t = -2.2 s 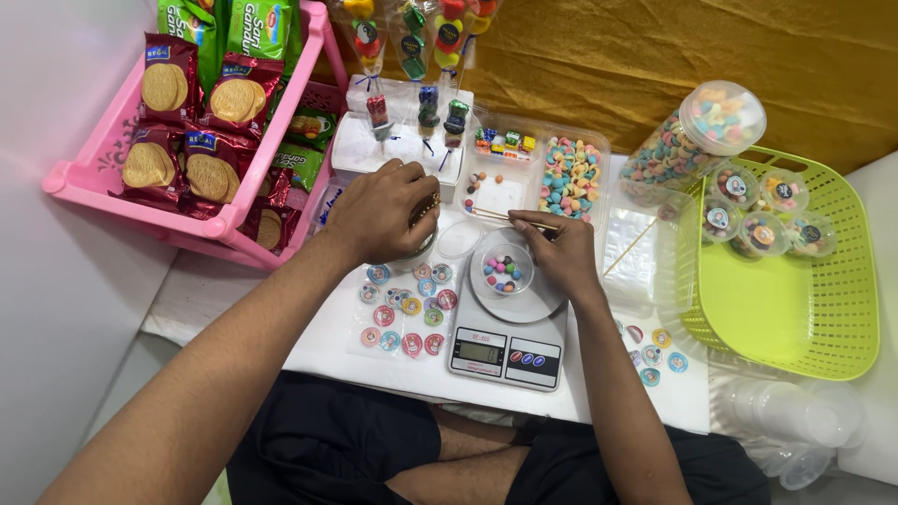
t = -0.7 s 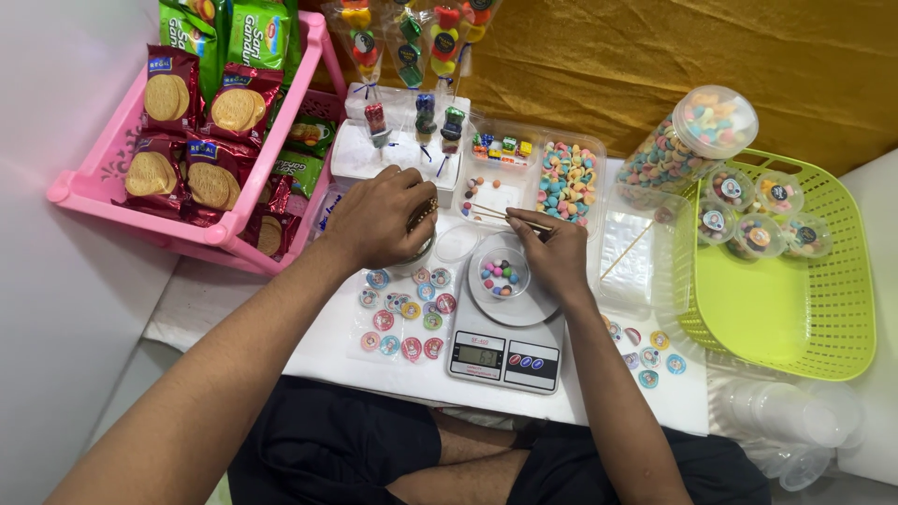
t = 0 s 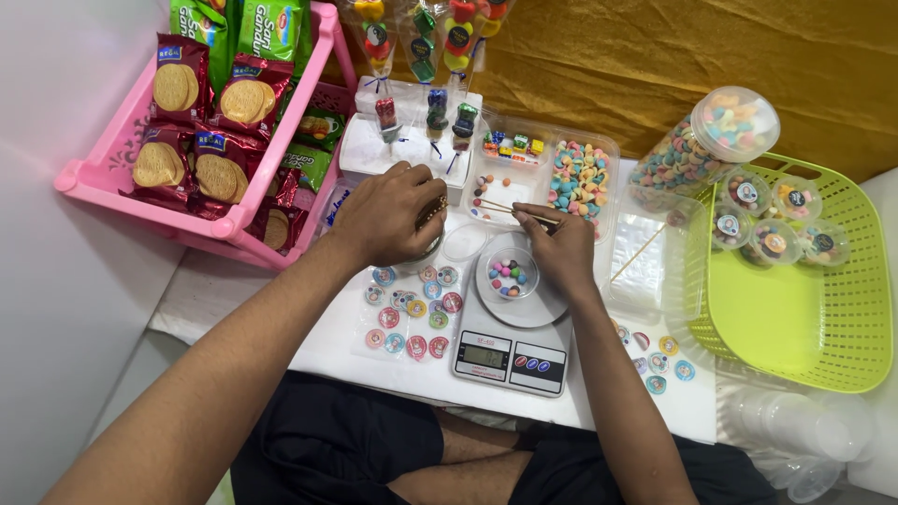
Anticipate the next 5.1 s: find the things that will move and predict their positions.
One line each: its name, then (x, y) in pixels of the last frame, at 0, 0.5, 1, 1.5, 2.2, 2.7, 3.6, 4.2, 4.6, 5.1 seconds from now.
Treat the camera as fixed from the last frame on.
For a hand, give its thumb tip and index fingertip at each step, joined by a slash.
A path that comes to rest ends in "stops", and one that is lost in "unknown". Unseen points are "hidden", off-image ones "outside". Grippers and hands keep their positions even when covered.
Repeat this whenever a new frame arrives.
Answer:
pair of wooden skewers: (521, 212) (553, 214) (577, 260) (575, 207) (544, 207) (532, 209) (589, 253) (603, 223) (547, 214) (534, 220)
red candy ball: (477, 202) (496, 206) (519, 275) hidden hidden hidden hidden hidden hidden hidden
orange candy ball: (507, 181) (507, 181) (507, 181) (507, 181) (507, 181) (505, 182) (522, 255) hidden hidden hidden
right hand: (520, 212)/(516, 201) (558, 217)/(555, 202) (576, 264)/(569, 249) (576, 209)/(574, 196) (540, 210)/(536, 199) (530, 214)/(528, 200) (590, 260)/(587, 244) (591, 222)/(590, 214) (549, 214)/(548, 212) (537, 218)/(537, 214)

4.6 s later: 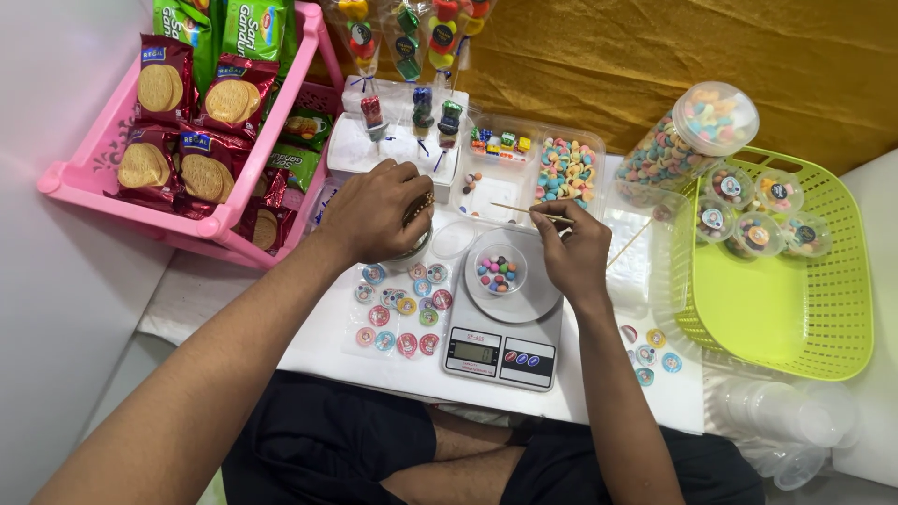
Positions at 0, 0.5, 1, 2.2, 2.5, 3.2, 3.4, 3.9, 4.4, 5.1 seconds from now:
pair of wooden skewers: (533, 212) (522, 218) (511, 221) (508, 218) (514, 212) (508, 212) (515, 210) (514, 206) (526, 208) (520, 214)
orange candy ball: (462, 209) (462, 209) (462, 209) (462, 207) (466, 200) (465, 196) (466, 197) (484, 181) stops
right hand: (535, 211)/(535, 210) (524, 216)/(524, 212) (515, 222)/(512, 217) (510, 219)/(506, 211) (516, 212)/(512, 206) (511, 216)/(506, 206) (517, 209)/(514, 203) (515, 210)/(512, 197) (530, 201)/(534, 199) (530, 214)/(530, 211)

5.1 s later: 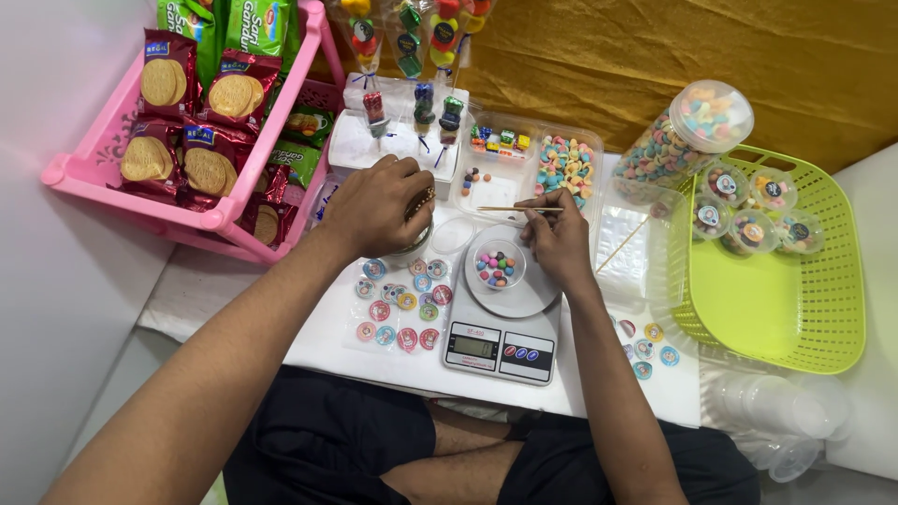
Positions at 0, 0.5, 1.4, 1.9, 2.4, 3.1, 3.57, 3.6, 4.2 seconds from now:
pair of wooden skewers: (521, 209) (539, 177) (522, 182) (539, 189) (533, 196) (528, 194) (539, 193) stops
right hand: (530, 209)/(530, 207) (541, 181)/(548, 179) (532, 183)/(533, 175) (555, 183)/(553, 179) (539, 193)/(536, 196) (529, 194)/(530, 194) (537, 182)/(540, 189) stops

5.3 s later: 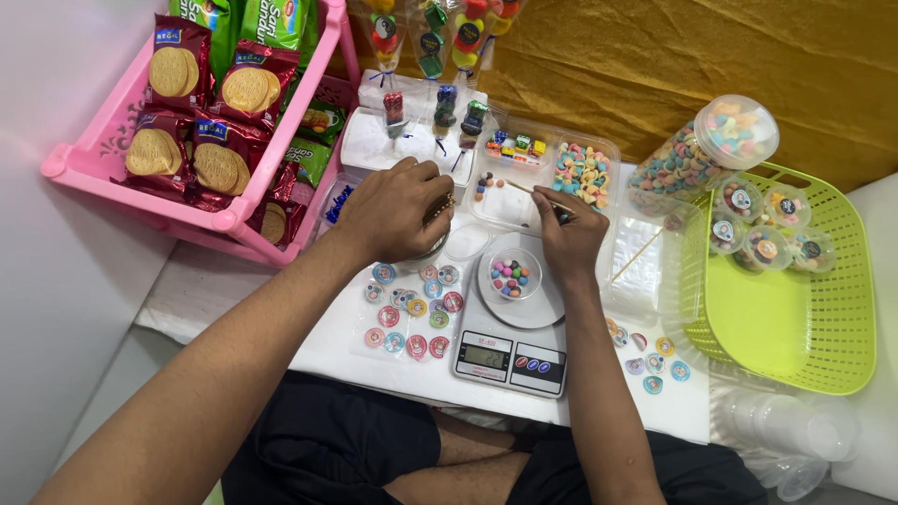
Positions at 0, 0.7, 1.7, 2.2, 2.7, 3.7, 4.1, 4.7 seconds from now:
left hand: (459, 208)/(447, 196) (460, 211)/(451, 195) (441, 146)/(432, 152) (313, 63)/(433, 139) (266, 53)/(420, 62) (483, 214)/(441, 181) (465, 217)/(442, 193) (465, 219)/(444, 196)

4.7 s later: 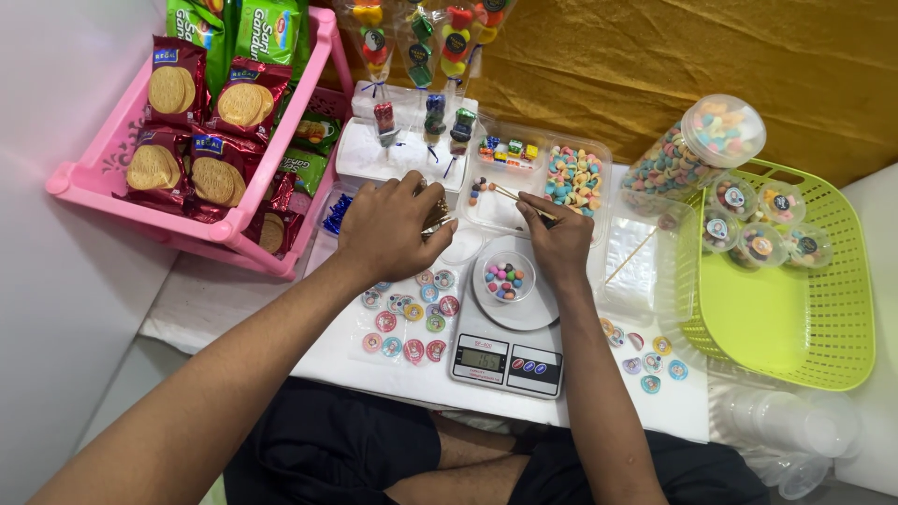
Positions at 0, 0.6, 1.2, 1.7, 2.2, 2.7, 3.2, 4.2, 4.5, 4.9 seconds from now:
pair of wooden skewers: (526, 203) (528, 203) (571, 213) (567, 260) (535, 209) (531, 204) (527, 203) (517, 204) (522, 203) (541, 207)
orange candy ball: (491, 187) (493, 187) (501, 207) (510, 274) hidden hidden hidden hidden hidden hidden
right hand: (517, 204)/(520, 194) (522, 199)/(522, 191) (571, 209)/(569, 204) (558, 264)/(554, 251) (538, 204)/(536, 199) (532, 201)/(533, 195) (527, 200)/(530, 196) (515, 205)/(516, 195) (523, 202)/(523, 191) (540, 207)/(542, 195)

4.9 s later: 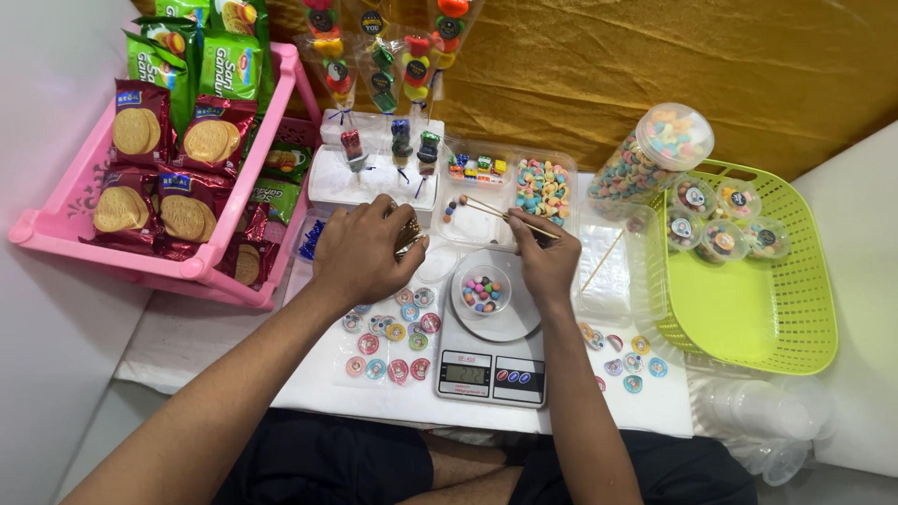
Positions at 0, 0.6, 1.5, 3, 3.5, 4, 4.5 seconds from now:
pair of wooden skewers: (511, 219) (553, 255) (572, 266) (549, 266) (513, 211) (506, 208) (501, 209)
orange candy ball: (463, 201) (486, 268) hidden hidden hidden hidden hidden
left hand: (426, 241)/(410, 225) (426, 240)/(410, 222) (443, 246)/(416, 242) (448, 292)/(452, 278) stops
right hand: (510, 219)/(511, 208) (545, 256)/(546, 245) (588, 269)/(585, 260) (552, 267)/(548, 260) (517, 210)/(513, 205) (509, 205)/(506, 199) (502, 205)/(499, 199)

